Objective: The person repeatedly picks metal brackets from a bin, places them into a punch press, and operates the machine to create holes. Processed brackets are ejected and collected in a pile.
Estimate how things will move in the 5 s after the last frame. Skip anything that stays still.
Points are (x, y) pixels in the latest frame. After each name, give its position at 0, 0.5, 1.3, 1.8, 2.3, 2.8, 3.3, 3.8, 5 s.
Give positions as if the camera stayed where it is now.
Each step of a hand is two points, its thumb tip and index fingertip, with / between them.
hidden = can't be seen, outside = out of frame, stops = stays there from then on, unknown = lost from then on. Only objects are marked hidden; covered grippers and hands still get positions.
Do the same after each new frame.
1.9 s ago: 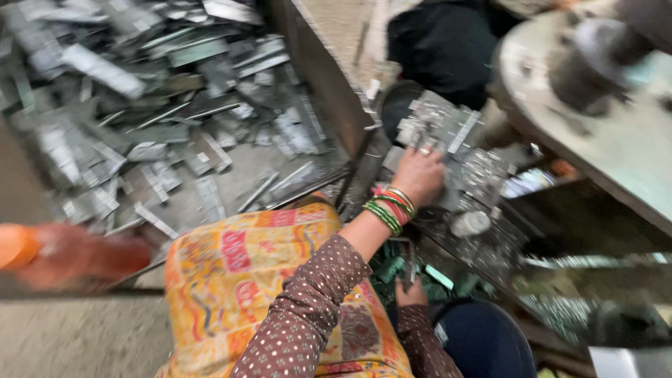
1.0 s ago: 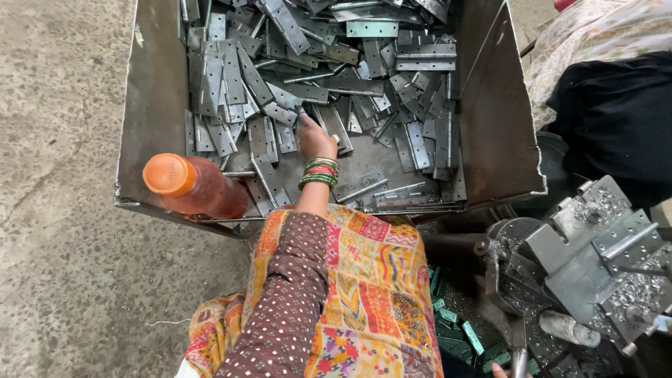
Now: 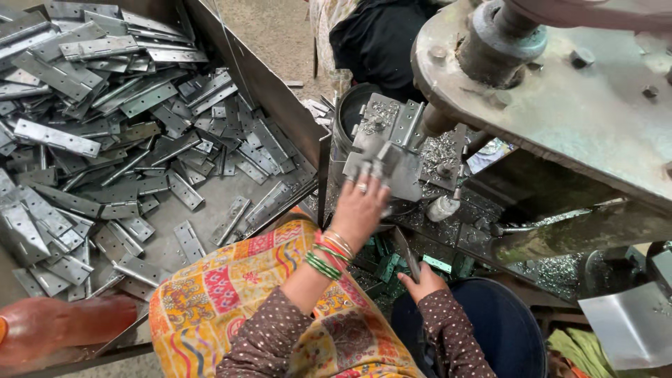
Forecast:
metal machine lever handle: (411, 262) (412, 260) (393, 270) (403, 266) (404, 266) (400, 271) (404, 263) (405, 264) (386, 272)
steel hinge bracket: (380, 160) (405, 166) (398, 150) (402, 143) (404, 130) (404, 133) (404, 207) (386, 153) (395, 155)
left hand: (379, 194)/(379, 179) (401, 195)/(393, 184) (392, 178)/(388, 170) (391, 176)/(390, 169) (390, 170)/(389, 164) (391, 167)/(390, 167) (397, 217)/(397, 211) (386, 179)/(375, 159) (388, 183)/(385, 175)
right hand: (399, 274)/(417, 270) (401, 275)/(419, 272) (387, 279)/(399, 279) (393, 283)/(409, 286) (392, 286)/(408, 290) (389, 283)/(403, 282) (392, 277)/(409, 277) (393, 279)/(409, 281) (381, 281)/(396, 276)

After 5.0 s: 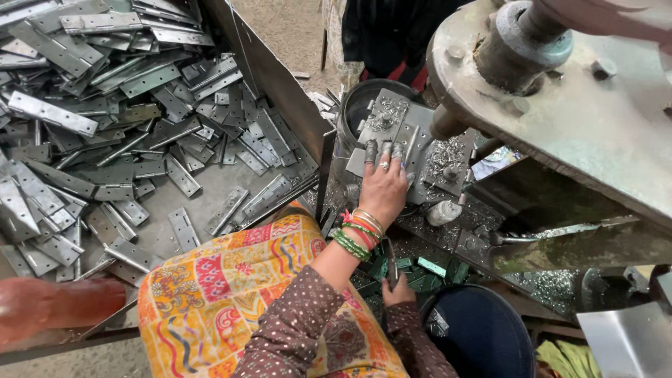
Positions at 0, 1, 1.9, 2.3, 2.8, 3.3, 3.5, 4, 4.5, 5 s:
metal machine lever handle: (392, 268) (410, 265) (417, 264) (419, 260) (416, 256) (415, 258) (415, 255) (417, 255) (416, 252) (399, 257)
steel hinge bracket: (411, 149) (422, 127) (427, 116) stops
steel hinge bracket: (228, 211) (228, 211) (221, 196) (222, 190) (231, 198) (226, 200) (225, 199) (322, 156) (413, 172) (416, 153)
left hand: (403, 178)/(400, 169) (402, 169)/(401, 164) (222, 199)/(220, 196) (205, 180)/(205, 175) (206, 173)/(206, 168) (212, 180)/(201, 174) (206, 186)/(207, 174) (300, 144)/(287, 150) (417, 195)/(400, 181) (404, 186)/(400, 176)
right hand: (387, 276)/(401, 272) (397, 283)/(412, 285) (401, 275)/(415, 281) (406, 273)/(416, 278) (402, 267)/(411, 274) (401, 267)/(410, 274) (401, 266)/(412, 272) (402, 264)/(423, 259) (403, 265)/(423, 261) (389, 268)/(402, 263)

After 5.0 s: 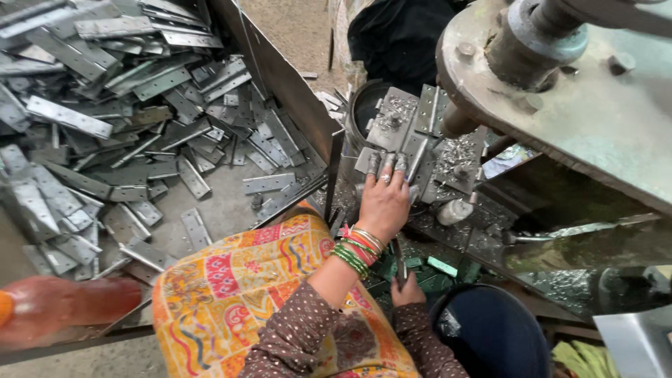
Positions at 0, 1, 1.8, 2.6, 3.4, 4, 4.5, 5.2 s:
metal machine lever handle: (400, 266) (404, 272) (401, 267) (421, 264) (417, 265) (408, 271) (415, 264) (407, 272)
steel hinge bracket: (416, 162) (421, 138) (427, 123) (429, 184) (423, 165) (417, 153) (424, 142) (425, 129)
left hand: (404, 196)/(400, 185) (410, 171)/(407, 166) (411, 158)/(409, 160) (433, 202)/(429, 200) (420, 195)/(413, 184) (409, 180)/(407, 171) (412, 181)/(410, 172) (411, 167)/(409, 162)
right hand: (390, 277)/(403, 272) (394, 280)/(407, 282) (390, 278)/(403, 278) (409, 277)/(424, 278) (405, 279)/(419, 281) (398, 282)/(412, 280) (403, 286)/(417, 286) (397, 281)/(409, 284)

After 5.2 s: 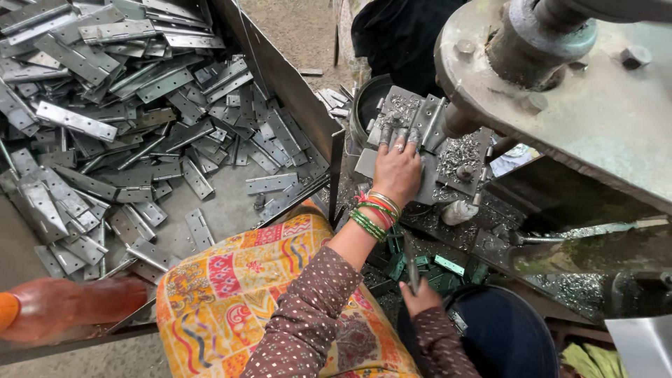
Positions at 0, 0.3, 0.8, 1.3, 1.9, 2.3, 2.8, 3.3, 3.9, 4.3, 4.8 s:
metal machine lever handle: (412, 271) (408, 262) (430, 265) (425, 260) (428, 260) (426, 261) (426, 259) (428, 263) (410, 268) (409, 267) (422, 261)
steel hinge bracket: (200, 229) (200, 229) (198, 220) (202, 215) (208, 211) (219, 214) (379, 160) (419, 180) (424, 167) (423, 165) (424, 151)
left hand: (414, 165)/(413, 160) (394, 184)/(394, 174) (203, 225)/(202, 223) (217, 223)/(198, 213) (214, 224)/(208, 215) (225, 225)/(215, 221) (393, 177)/(391, 168) (412, 211)/(404, 191) (413, 192)/(410, 182) stops
right hand: (402, 280)/(415, 283) (397, 274)/(411, 273) (414, 277)/(424, 285) (410, 271)/(421, 280) (415, 272)/(428, 278) (411, 272)/(427, 273) (413, 275)/(429, 273) (414, 276)/(432, 274) (401, 279)/(414, 278) (401, 276)/(413, 275) (409, 279)/(423, 282)

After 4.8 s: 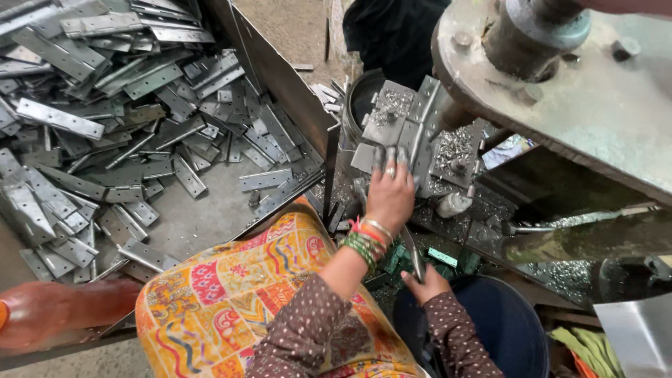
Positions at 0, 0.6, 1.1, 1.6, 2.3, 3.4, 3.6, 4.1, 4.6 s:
steel hinge bracket: (416, 149) (420, 133) (427, 131) (426, 120) (422, 176) (415, 166) (416, 162) (416, 146) (423, 150)
left hand: (407, 187)/(404, 178) (409, 169)/(406, 159) (408, 169)/(407, 163) (412, 155)/(410, 154) (440, 199)/(434, 198) (409, 197)/(405, 187) (407, 198)/(402, 185) (405, 182)/(402, 175) (410, 184)/(408, 175)

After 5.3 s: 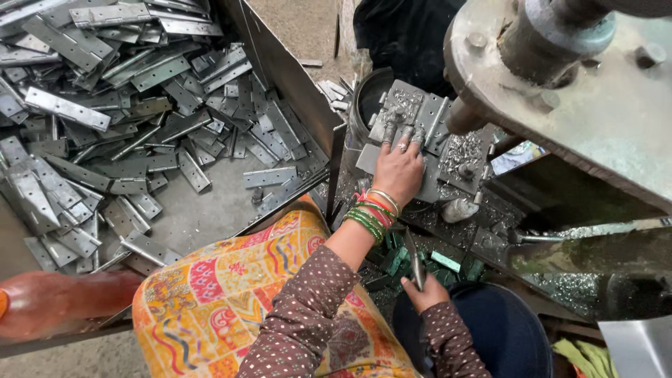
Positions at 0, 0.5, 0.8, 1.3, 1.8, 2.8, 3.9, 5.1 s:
metal machine lever handle: (416, 267) (410, 255) (432, 256) (433, 255) (429, 254) (425, 246) (419, 254) (418, 259)
steel hinge bracket: (148, 251) (148, 251) (143, 271) (144, 265) (197, 223) (206, 211) (354, 152) (432, 157)
left hand: (416, 168)/(416, 164) (336, 176)/(334, 169) (175, 231)/(162, 229) (173, 227)/(157, 221) (181, 211)/(170, 201) (200, 191)/(198, 184) (351, 152)/(339, 135) (417, 190)/(412, 180)
right hand: (403, 282)/(416, 287) (404, 269)/(417, 267) (415, 267)/(425, 273) (416, 266)/(424, 271) (414, 265)/(423, 272) (411, 259)/(421, 267) (406, 269)/(423, 267) (405, 272)/(419, 272)

